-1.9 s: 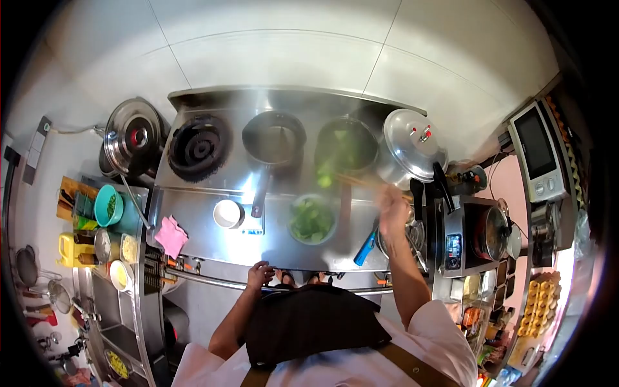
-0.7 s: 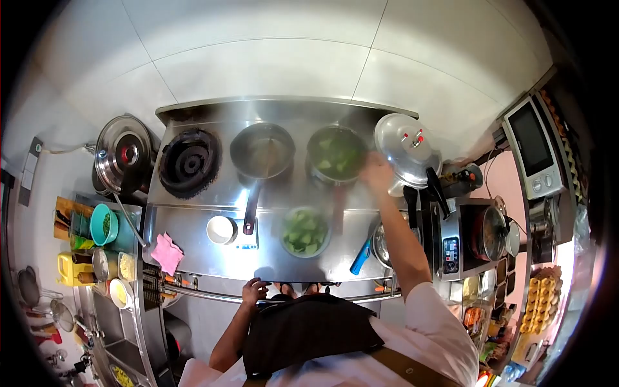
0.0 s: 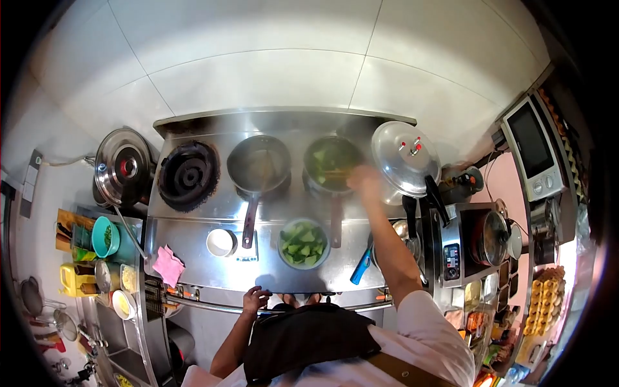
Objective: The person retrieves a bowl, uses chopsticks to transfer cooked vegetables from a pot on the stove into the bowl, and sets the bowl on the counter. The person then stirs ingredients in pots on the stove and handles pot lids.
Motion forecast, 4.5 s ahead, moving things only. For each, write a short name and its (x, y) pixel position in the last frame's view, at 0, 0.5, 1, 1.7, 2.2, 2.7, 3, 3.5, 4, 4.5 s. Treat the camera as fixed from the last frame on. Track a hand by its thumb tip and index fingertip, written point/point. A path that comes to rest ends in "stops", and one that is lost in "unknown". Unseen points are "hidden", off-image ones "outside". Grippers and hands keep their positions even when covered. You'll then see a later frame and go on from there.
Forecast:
pair of wooden chopsticks: (341, 173) (339, 170) (354, 177) (337, 207) (323, 219) (328, 212) (343, 168) (336, 166) (356, 169) (359, 190)
right hand: (362, 167)/(357, 169) (358, 169)/(355, 170) (383, 182)/(377, 182) (358, 199)/(353, 200) (332, 213)/(333, 213) (341, 204)/(339, 205) (352, 157)/(348, 154) (357, 159)/(352, 161) (379, 167)/(373, 169) (384, 186)/(376, 188)

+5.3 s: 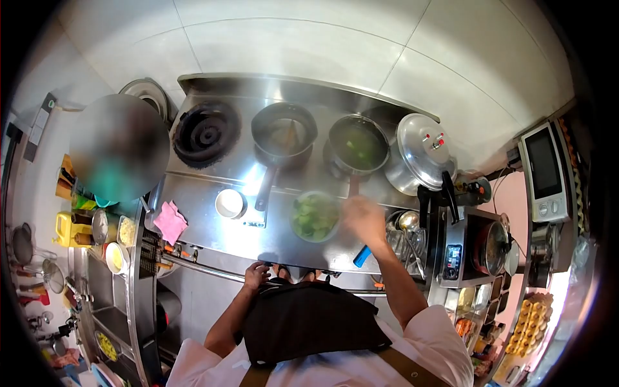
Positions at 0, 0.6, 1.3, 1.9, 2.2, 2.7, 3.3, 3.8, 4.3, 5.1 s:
pair of wooden chopsticks: (341, 211) (378, 157) (376, 178) (343, 205) (385, 151) (377, 146) (340, 203) (371, 141) (375, 140) (340, 205)
right hand: (350, 202)/(349, 204) (388, 154)/(390, 154) (403, 178)/(395, 178) (356, 198)/(352, 199) (397, 152)/(393, 152) (388, 143)/(385, 144) (345, 202)/(344, 201) (382, 133)/(378, 133) (391, 137)/(387, 138) (348, 205)/(348, 203)

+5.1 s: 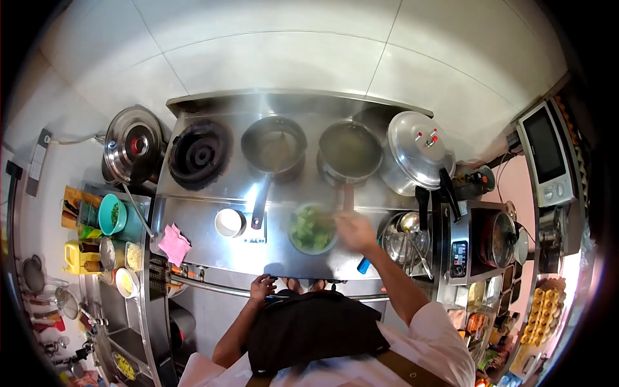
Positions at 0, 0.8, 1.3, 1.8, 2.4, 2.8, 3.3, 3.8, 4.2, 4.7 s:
bowl of green vegetables: (313, 228) (313, 228) (313, 228) (313, 228) (313, 228) (313, 228) (313, 228) (312, 229) (322, 271) (396, 372)
pair of wooden chopsticks: (331, 219) (357, 142) (355, 142) (386, 164) (397, 173) (427, 243) (409, 262) (408, 266) (407, 269) hidden
left hand: (270, 279)/(270, 275) (269, 272)/(268, 269) (270, 267)/(270, 264) (285, 269)/(283, 262) (290, 278)/(289, 271) (295, 279)/(293, 272) (295, 256)/(291, 249) (293, 222)/(292, 217) (301, 253)/(305, 253) (399, 361)/(397, 353)
right hand: (339, 218)/(340, 216) (366, 135)/(363, 137) (367, 137)/(363, 138) (405, 162)/(401, 160) (410, 176)/(405, 173) (422, 247)/(417, 243) (400, 269)/(399, 266) (343, 237)/(335, 230) (349, 278)/(347, 275) (406, 386)/(406, 382)

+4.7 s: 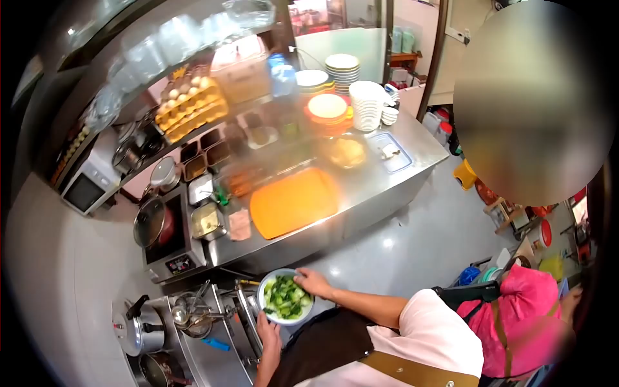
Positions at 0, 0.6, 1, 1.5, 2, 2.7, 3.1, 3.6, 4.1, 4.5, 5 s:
bowl of green vegetables: (286, 296) (364, 203) (375, 176) (384, 167) (390, 150) (382, 135) stops
clear plastic container of meat slices: (391, 152) (391, 152) (391, 152) (391, 152) (418, 152) (413, 148) (410, 146) (410, 146) (410, 146) hidden hidden
left hand: (261, 313)/(264, 308) (343, 198)/(343, 197) (363, 173)/(357, 171) (380, 175)/(374, 170) (390, 156)/(384, 151) (384, 143)/(378, 144) (386, 173)/(383, 175) (359, 283)/(356, 284) (377, 322)/(374, 322) (345, 327)/(343, 327) (325, 337)/(323, 334)
right hand: (295, 278)/(297, 272) (384, 192)/(382, 190) (394, 165)/(391, 169) (407, 158)/(406, 165) (432, 154)/(432, 160) (427, 154)/(427, 160) (426, 154)/(427, 162) (385, 186)/(385, 189) (342, 230)/(342, 232) (284, 254)/(284, 256) (251, 265)/(251, 267)

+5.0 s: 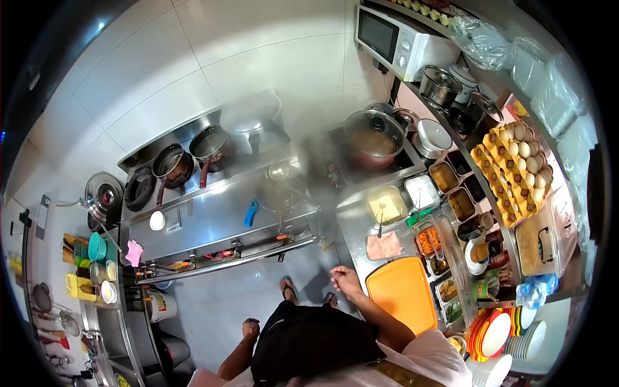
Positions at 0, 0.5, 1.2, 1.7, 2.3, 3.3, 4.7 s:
thin wooden stick utensil: hidden (171, 162) (171, 162) hidden hidden (169, 173) (273, 204)
left hand: (256, 324)/(259, 322) (245, 274)/(249, 276) (242, 271)/(243, 273) (266, 266)/(268, 263) (235, 289)/(236, 286) (156, 175)/(156, 173) (261, 215)/(257, 211)
right hand: (335, 274)/(332, 273) (327, 243)/(325, 242) (325, 243)/(325, 244) (342, 256)/(340, 257) (321, 263)/(320, 264) (233, 227)/(236, 229) (272, 254)/(275, 256)

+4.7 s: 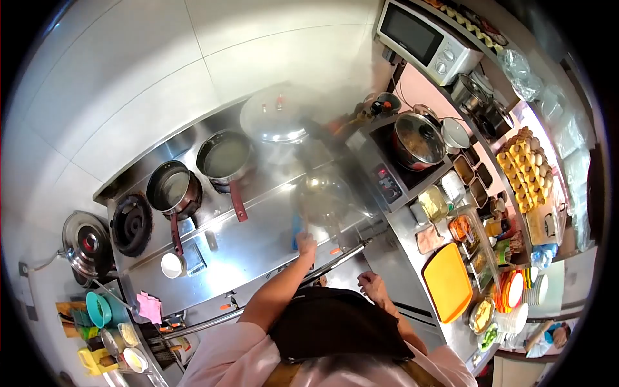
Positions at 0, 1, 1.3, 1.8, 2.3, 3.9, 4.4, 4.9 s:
left hand: (310, 234)/(302, 229) (242, 355)/(244, 354) (231, 370)/(233, 369) (166, 340)/(169, 340) (119, 303)/(114, 305) unknown
right hand: (360, 279)/(360, 279) (279, 291)/(280, 292) (222, 323)/(222, 322) (188, 309)/(192, 309) (190, 302)/(194, 302) unknown

